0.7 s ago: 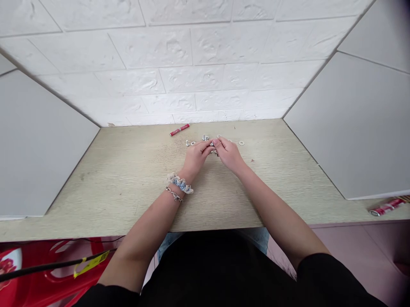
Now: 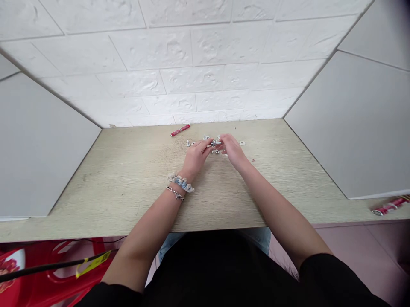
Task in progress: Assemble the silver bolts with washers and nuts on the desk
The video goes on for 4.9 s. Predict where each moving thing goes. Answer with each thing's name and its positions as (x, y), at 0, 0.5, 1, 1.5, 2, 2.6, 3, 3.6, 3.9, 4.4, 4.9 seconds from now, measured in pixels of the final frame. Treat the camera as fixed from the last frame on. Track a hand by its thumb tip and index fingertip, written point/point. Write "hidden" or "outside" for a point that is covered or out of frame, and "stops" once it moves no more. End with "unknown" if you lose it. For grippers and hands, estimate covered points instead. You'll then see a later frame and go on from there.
right hand: (220, 136)/(219, 144) (216, 139)/(215, 151) (216, 138)/(218, 143) (216, 142)/(219, 137) (216, 140)/(217, 149) (216, 139)/(217, 149) (219, 138)/(219, 144) (220, 141)/(222, 139) (218, 138)/(219, 151) (219, 136)/(217, 149) (219, 145)/(220, 141)

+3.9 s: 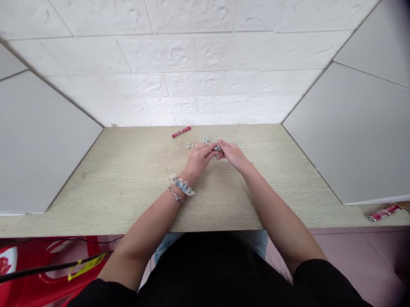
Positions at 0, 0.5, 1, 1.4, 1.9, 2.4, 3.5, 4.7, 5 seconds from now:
right hand: (218, 140)/(219, 153) (219, 139)/(216, 151) (219, 147)/(220, 143) (217, 140)/(222, 156) (219, 147)/(217, 144) (215, 142)/(213, 152) (215, 143)/(217, 146) (218, 140)/(221, 155) (215, 144)/(216, 146)

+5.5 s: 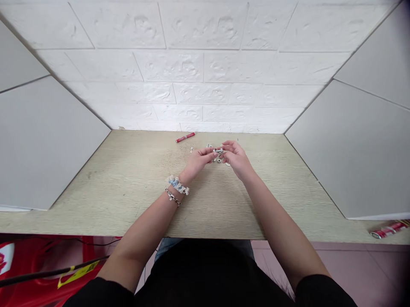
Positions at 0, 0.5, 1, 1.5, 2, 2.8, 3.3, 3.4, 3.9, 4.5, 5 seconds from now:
silver bolt: (219, 152) (221, 155) (217, 150) (217, 150) (222, 156) (218, 150) (216, 152) (215, 152) (217, 152) (222, 160) (216, 153)
left hand: (220, 154)/(221, 151) (221, 159)/(222, 153) (218, 153)/(220, 152) (217, 153)/(219, 150) (220, 159)/(222, 153) (219, 154)/(218, 149) (213, 148)/(215, 160) (212, 147)/(216, 158) (221, 157)/(219, 150) (224, 164)/(225, 160) (221, 155)/(220, 152)
right hand: (222, 152)/(222, 145) (222, 145)/(225, 161) (218, 152)/(220, 149) (223, 146)/(223, 147) (222, 145)/(225, 162) (222, 151)/(220, 148) (220, 153)/(215, 151) (219, 154)/(214, 152) (219, 149)/(219, 149) (224, 143)/(225, 161) (219, 148)/(219, 155)

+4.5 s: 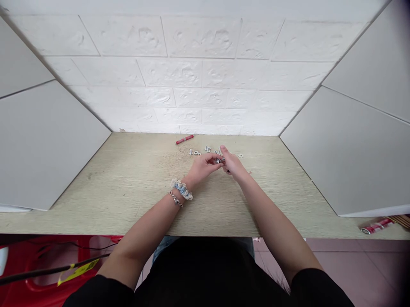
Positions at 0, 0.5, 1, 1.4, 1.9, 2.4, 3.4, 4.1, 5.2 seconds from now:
silver bolt: (219, 160) (214, 154) (208, 149) (204, 147) (211, 153) (216, 158) hidden hidden hidden
silver hex nut: hidden (217, 155) (217, 153) (213, 168) stops
left hand: (222, 165)/(222, 160) (219, 156)/(218, 153) (206, 147)/(206, 150) (200, 146)/(204, 147) (208, 150)/(212, 155) (212, 154)/(217, 160) (211, 150)/(213, 156) (202, 154)/(199, 160) (213, 150)/(212, 161)
right hand: (222, 144)/(222, 162) (216, 149)/(217, 156) (215, 156)/(216, 152) (212, 168)/(214, 168) (213, 160)/(213, 153) (212, 162)/(211, 159) (230, 150)/(229, 146) (230, 153)/(228, 148) (211, 158)/(208, 152)

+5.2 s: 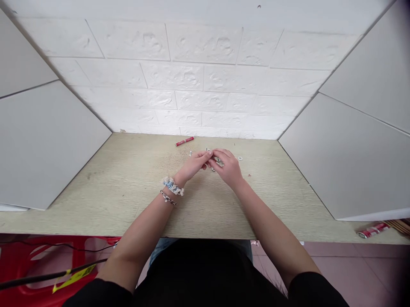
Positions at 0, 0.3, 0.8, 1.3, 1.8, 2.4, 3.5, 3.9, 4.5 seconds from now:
silver hex nut: (213, 170) (213, 170) (214, 169) (217, 168) (210, 155) (210, 157) hidden hidden (214, 156)
silver flat washer: (210, 153) (209, 149) (203, 149) (204, 150) (209, 155) (209, 157) hidden hidden (213, 156)
left hand: (213, 152)/(212, 163) (208, 150)/(211, 149) (202, 145)/(207, 148) (203, 147)/(207, 148) (209, 155)/(213, 154) (209, 156)/(213, 156) (209, 154)/(214, 155) (212, 154)/(215, 156) (216, 161)/(217, 153)
right hand: (211, 160)/(209, 155) (213, 161)/(212, 155) (215, 171)/(214, 173) (217, 171)/(215, 172) (218, 155)/(212, 152) (212, 160)/(209, 151) (212, 159)/(208, 156) (214, 157)/(211, 153) (215, 154)/(214, 156)

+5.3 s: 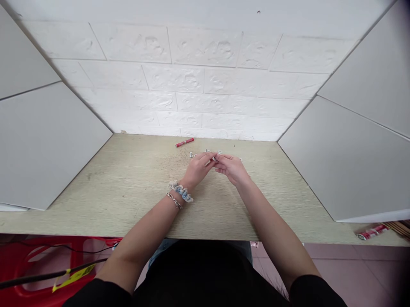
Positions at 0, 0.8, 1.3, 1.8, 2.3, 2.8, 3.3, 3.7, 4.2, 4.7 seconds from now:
silver hex nut: (213, 159) (214, 159) (200, 145) (204, 149) (214, 156) stops
silver flat washer: hidden hidden (199, 145) (204, 149) (215, 156) stops
silver bolt: (212, 163) (212, 163) (212, 163) (212, 162) (221, 151) (218, 156) stops
left hand: (215, 161)/(218, 154) (215, 160)/(215, 157) (202, 147)/(198, 143) (207, 150)/(203, 146) (214, 159)/(213, 155) (215, 160)/(214, 156) (216, 162)/(216, 158) (217, 162)/(217, 160) (215, 159)/(215, 154) (215, 159)/(216, 153)
right hand: (215, 155)/(214, 158) (217, 155)/(215, 155) (234, 151)/(232, 149) (212, 163)/(211, 163) (223, 152)/(223, 151) (219, 156)/(219, 153) (217, 155)/(222, 151) (217, 156)/(219, 155) (219, 155)/(213, 150) (219, 155)/(215, 153)

